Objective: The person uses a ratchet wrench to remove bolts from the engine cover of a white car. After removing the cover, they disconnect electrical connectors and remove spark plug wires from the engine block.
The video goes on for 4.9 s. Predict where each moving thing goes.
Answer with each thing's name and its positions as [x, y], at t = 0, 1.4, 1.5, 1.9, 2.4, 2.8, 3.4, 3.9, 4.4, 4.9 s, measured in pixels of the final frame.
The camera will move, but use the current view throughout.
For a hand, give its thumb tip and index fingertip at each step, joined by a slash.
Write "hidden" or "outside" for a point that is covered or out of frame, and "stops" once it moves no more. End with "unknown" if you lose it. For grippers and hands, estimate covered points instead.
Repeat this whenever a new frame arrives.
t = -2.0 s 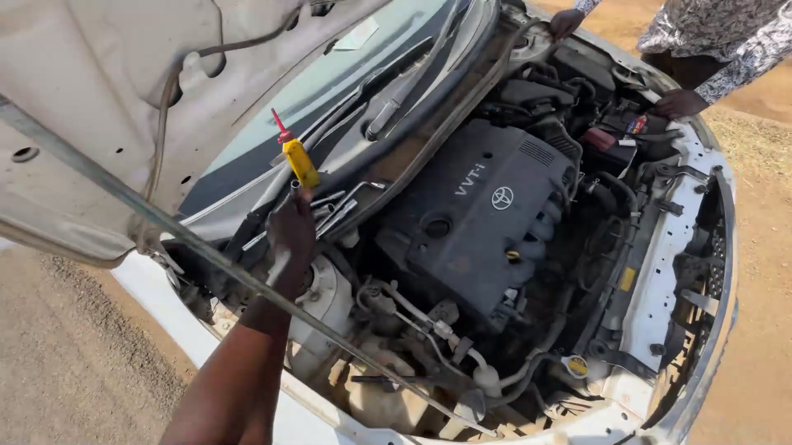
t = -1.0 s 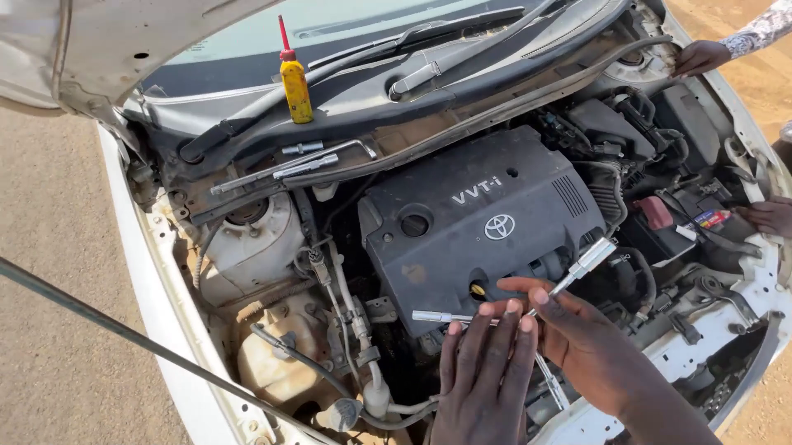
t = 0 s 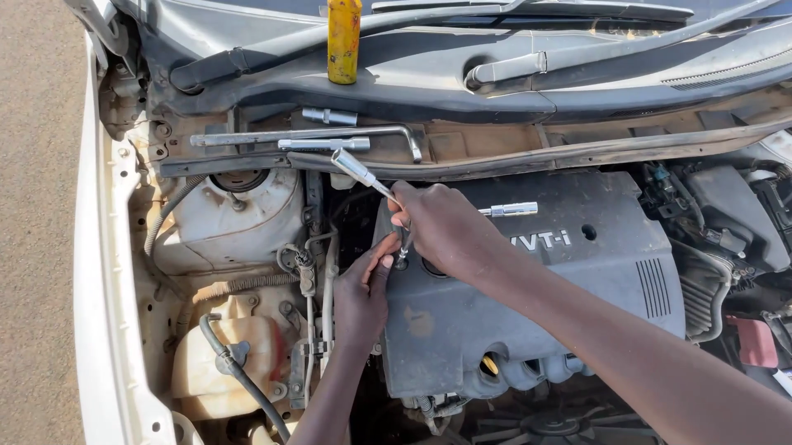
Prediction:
chrome Y-shaped socket wrench: [415, 210] [417, 199] [415, 205] [424, 218] [406, 208] [407, 214] [400, 217] [403, 213] [405, 208] [395, 208]
left hand: [388, 256]/[394, 229] [415, 238]/[422, 220] [409, 240]/[417, 224] [411, 251]/[411, 234] [406, 248]/[409, 238] [413, 250]/[406, 242] [406, 245]/[413, 229] [412, 237]/[412, 229] [411, 253]/[404, 241] [402, 246]/[398, 225]
right hand: [401, 219]/[402, 215] [423, 193]/[402, 186] [423, 198]/[403, 191] [429, 201]/[430, 186] [401, 201]/[404, 187] [391, 251]/[379, 236] [377, 212]/[363, 211] [411, 214]/[395, 194] [405, 217]/[399, 205] [387, 226]/[396, 204]

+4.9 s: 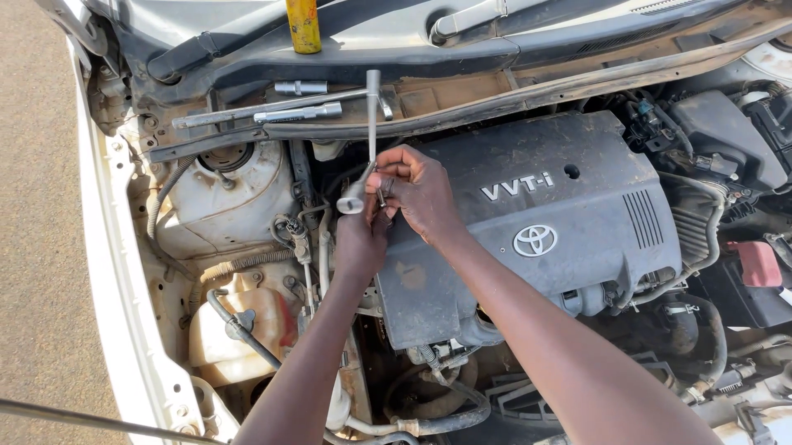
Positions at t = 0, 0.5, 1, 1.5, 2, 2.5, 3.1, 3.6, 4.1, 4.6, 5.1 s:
chrome Y-shaped socket wrench: [372, 167] [384, 158] [396, 162] [392, 166] [389, 112] [674, 112] [634, 127] [619, 133] [614, 131] [615, 133] [602, 131]
left hand: [387, 205]/[380, 186] [393, 205]/[388, 186] [392, 206]/[391, 189] [396, 219]/[382, 202] [393, 221]/[382, 215] [412, 210]/[376, 226] [400, 206]/[375, 235] [400, 209]/[378, 249] [398, 199]/[376, 218] [498, 85]/[471, 67] [649, 43]/[608, 44]
right hand: [364, 182]/[371, 161] [378, 167]/[377, 159] [364, 169]/[369, 153] [368, 174]/[370, 169] [374, 129]/[354, 119] [662, 102]/[645, 87] [661, 117]/[633, 93] [649, 102]/[633, 108] [616, 110]/[613, 109] [600, 134]/[606, 143] [568, 143]/[568, 152]

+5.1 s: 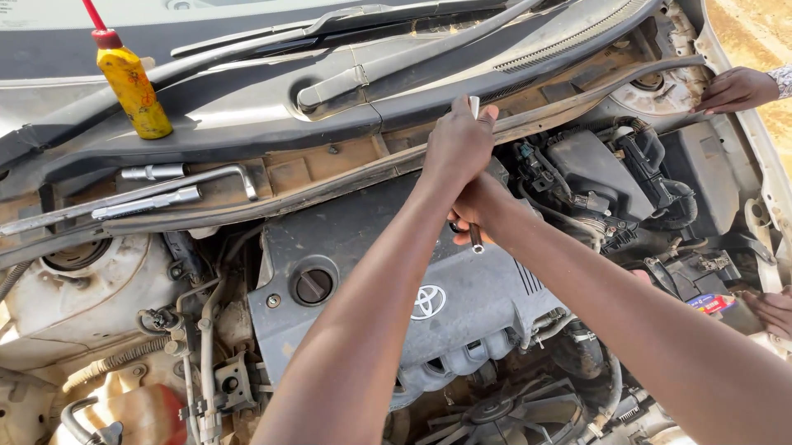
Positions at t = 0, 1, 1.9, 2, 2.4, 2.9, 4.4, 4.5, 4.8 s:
chrome Y-shaped socket wrench: [474, 185] [476, 182] [460, 188] [467, 189] [472, 185] [455, 189] [468, 180] [468, 182] [465, 187]
left hand: [495, 109]/[468, 103] [441, 202]/[431, 171] [468, 204]/[478, 197] [461, 207]/[471, 197] [470, 204]/[472, 199] [455, 205]/[454, 205] [477, 188]/[481, 173] [474, 186]/[481, 175] [477, 192]/[465, 190]
right hand: [447, 198]/[450, 204] [494, 172]/[479, 165] [454, 155]/[440, 134] [459, 185]/[428, 170] [505, 155]/[492, 160] [505, 237]/[484, 199] [455, 209]/[453, 203] [454, 210]/[452, 199] [455, 209]/[458, 205]

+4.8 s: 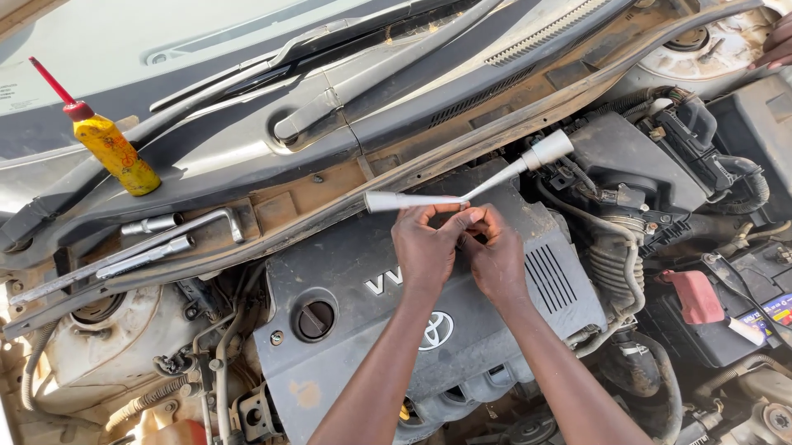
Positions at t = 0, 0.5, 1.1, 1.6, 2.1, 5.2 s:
chrome Y-shaped socket wrench: [464, 200] [466, 197] [479, 200] [525, 144] [467, 71] [437, 77]
grey plastic VVT-i engine cover: [418, 316] [418, 316] [418, 316] [418, 316] [418, 316] [560, 432]
left hand: [476, 206]/[463, 204] [471, 202]/[471, 193] [484, 207]/[470, 201] [427, 250]/[424, 243] [357, 299]/[361, 289] unknown
right hand: [458, 224]/[460, 220] [459, 225]/[453, 215] [470, 218]/[458, 210] [485, 160]/[471, 158] [444, 70]/[429, 84] [651, 435]/[650, 435]

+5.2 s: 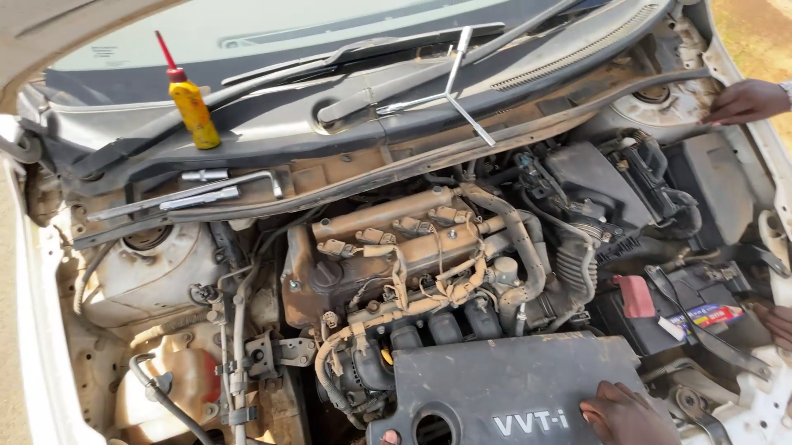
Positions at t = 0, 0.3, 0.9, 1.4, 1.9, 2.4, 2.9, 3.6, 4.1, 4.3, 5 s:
chrome Y-shaped socket wrench: [447, 95] [447, 95] [454, 93] [336, 211] [330, 203] [314, 216] [296, 213] [319, 210] [310, 211] [304, 209] [296, 207]
grey plastic VVT-i engine cover: [514, 408] [506, 369] [469, 359] stops
right hand: [587, 411]/[586, 412] [557, 342]/[549, 339] [443, 96]/[454, 93] [335, 214]/[324, 205] [303, 205]/[326, 204] [305, 218]/[306, 219] [288, 221]/[280, 215] [336, 214]/[325, 211] [329, 218]/[321, 217] [326, 213]/[320, 212] [313, 204]/[304, 205]

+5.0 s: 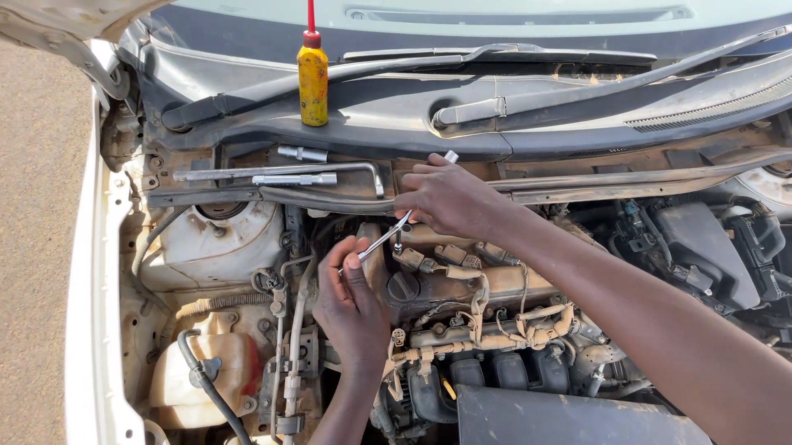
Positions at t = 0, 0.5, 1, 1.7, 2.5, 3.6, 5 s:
chrome Y-shaped socket wrench: [407, 218] [399, 213] [461, 220] [459, 220] [459, 220] [487, 199] [500, 216]
left hand: [352, 255]/[354, 239] [333, 238]/[343, 222] [399, 185]/[402, 179] [423, 162]/[414, 162] [452, 149]/[446, 138] [441, 168]/[443, 171] [480, 149]/[471, 138]
right hand: [414, 215]/[404, 213] [410, 211]/[410, 206] [475, 228]/[470, 228] [473, 235]/[463, 232] [465, 242]/[456, 226] [507, 210]/[502, 204] [520, 237]/[513, 227]

